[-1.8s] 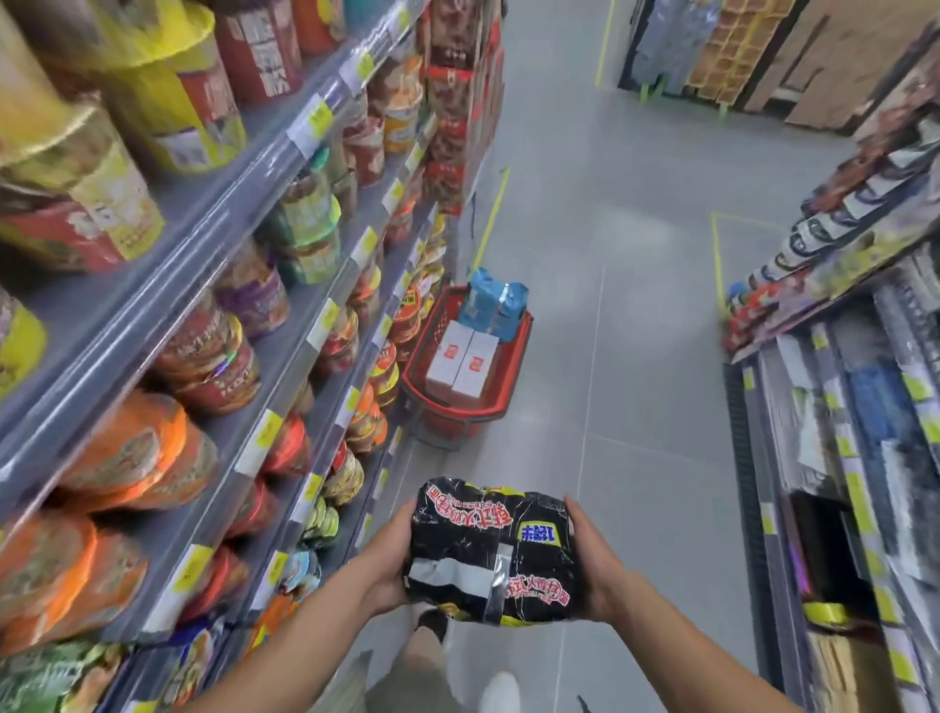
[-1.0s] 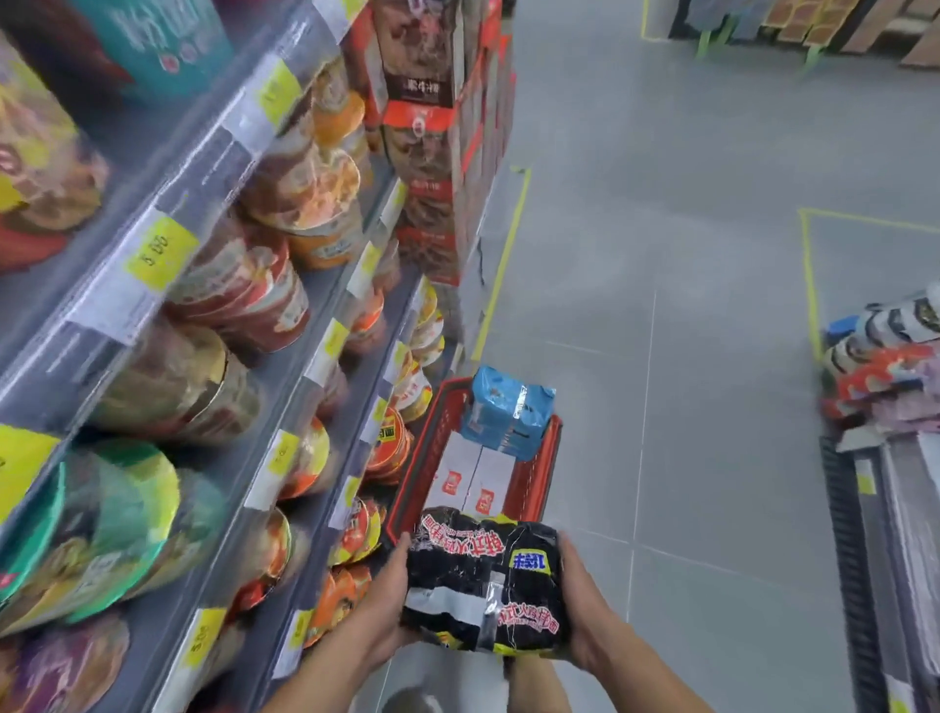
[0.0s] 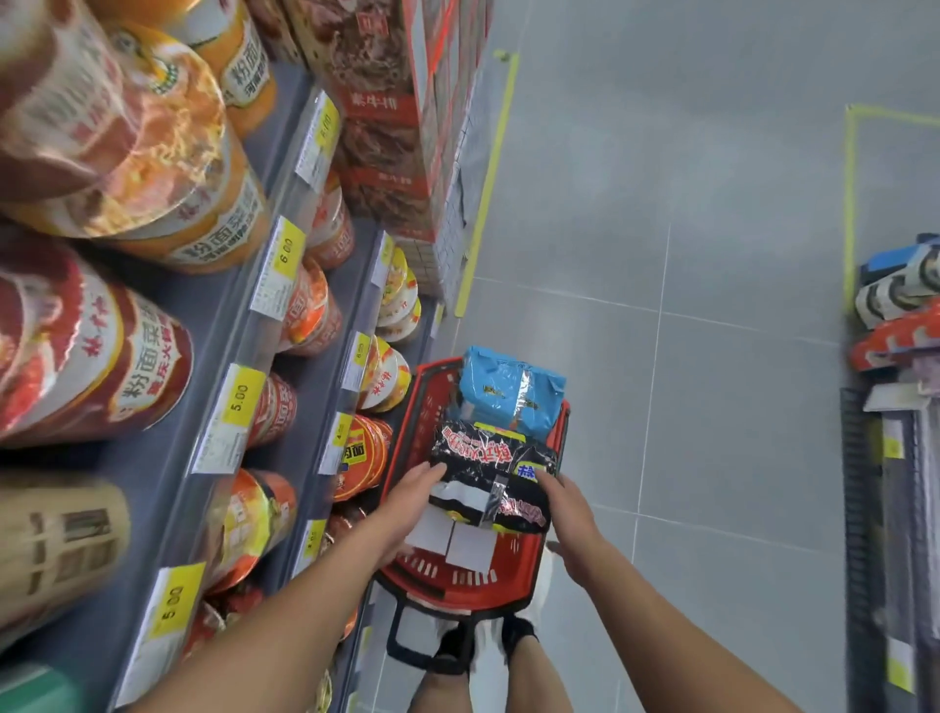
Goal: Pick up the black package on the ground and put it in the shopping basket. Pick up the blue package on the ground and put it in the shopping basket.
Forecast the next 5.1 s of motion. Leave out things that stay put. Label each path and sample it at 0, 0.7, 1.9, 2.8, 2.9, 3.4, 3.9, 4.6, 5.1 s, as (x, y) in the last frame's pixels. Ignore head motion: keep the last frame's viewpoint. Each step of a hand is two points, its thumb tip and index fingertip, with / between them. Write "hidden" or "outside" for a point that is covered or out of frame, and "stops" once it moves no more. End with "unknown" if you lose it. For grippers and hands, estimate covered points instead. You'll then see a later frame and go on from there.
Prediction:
black noodle multipack: (492, 475) (486, 562) hidden hidden hidden hidden hidden hidden hidden
left hand: (444, 457)/(429, 460) (450, 584)/(394, 483) outside unknown
right hand: (535, 467)/(533, 475) (541, 572)/(572, 427) unknown

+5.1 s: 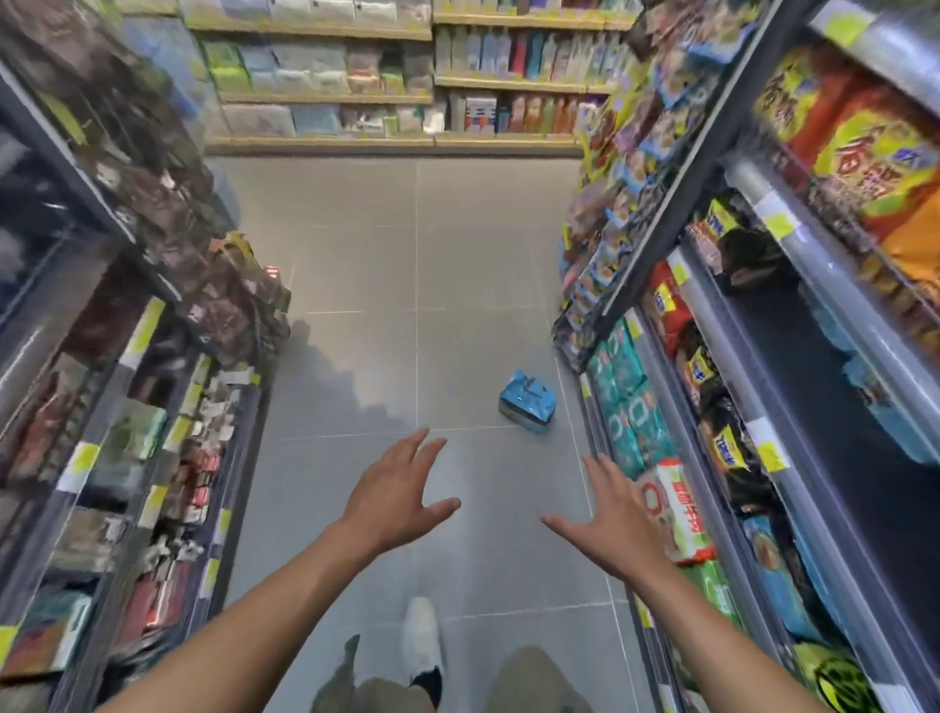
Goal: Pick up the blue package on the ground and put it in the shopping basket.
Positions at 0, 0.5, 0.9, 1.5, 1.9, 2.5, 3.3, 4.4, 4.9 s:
blue noodle multipack: (527, 400) (527, 400) (527, 400) (527, 400) (530, 400) (531, 374) (611, 267) (659, 408) (559, 652)
left hand: (458, 496)/(440, 432) (520, 340)/(513, 307) (531, 310)/(523, 304) (515, 352)/(509, 365) (516, 371)/(521, 383) (523, 338)/(528, 357) (593, 212)/(595, 232) (709, 347)/(687, 364) (662, 626)/(621, 624)
right hand: (543, 512)/(588, 449) (575, 353)/(609, 339) (579, 314)/(597, 328) (564, 380)/(553, 394) (559, 397)/(542, 399) (566, 368)/(544, 373) (671, 247)/(633, 276) (696, 441)/(660, 429) outside/(529, 685)

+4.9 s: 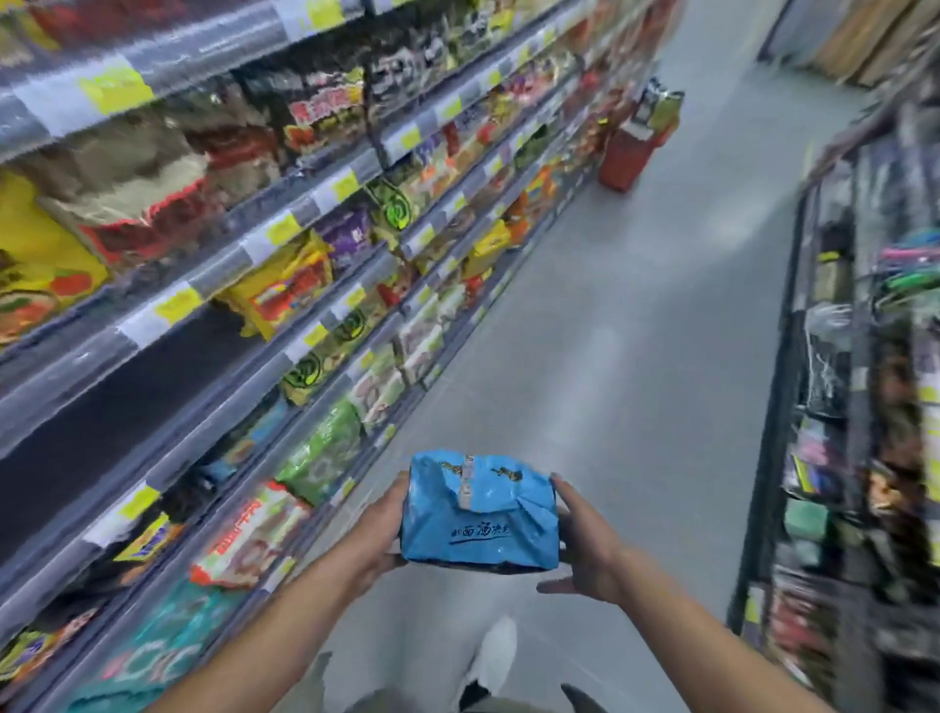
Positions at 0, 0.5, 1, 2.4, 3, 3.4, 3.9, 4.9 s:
blue noodle multipack: (480, 510) (624, 427) (635, 295) (697, 86) (707, 55) (692, 53) (672, 74) (677, 65)
left hand: (413, 469)/(434, 492) (581, 375)/(590, 402) (605, 255)/(613, 273) (676, 69)/(682, 80) (687, 47)/(691, 55) (671, 50)/(675, 58) (649, 77)/(655, 79) (660, 67)/(659, 75)
right hand: (550, 476)/(518, 509) (691, 421)/(650, 439) (688, 297)/(657, 313) (726, 83)/(708, 97) (733, 51)/(718, 62) (717, 49)/(702, 58) (692, 74)/(682, 77) (690, 61)/(685, 65)

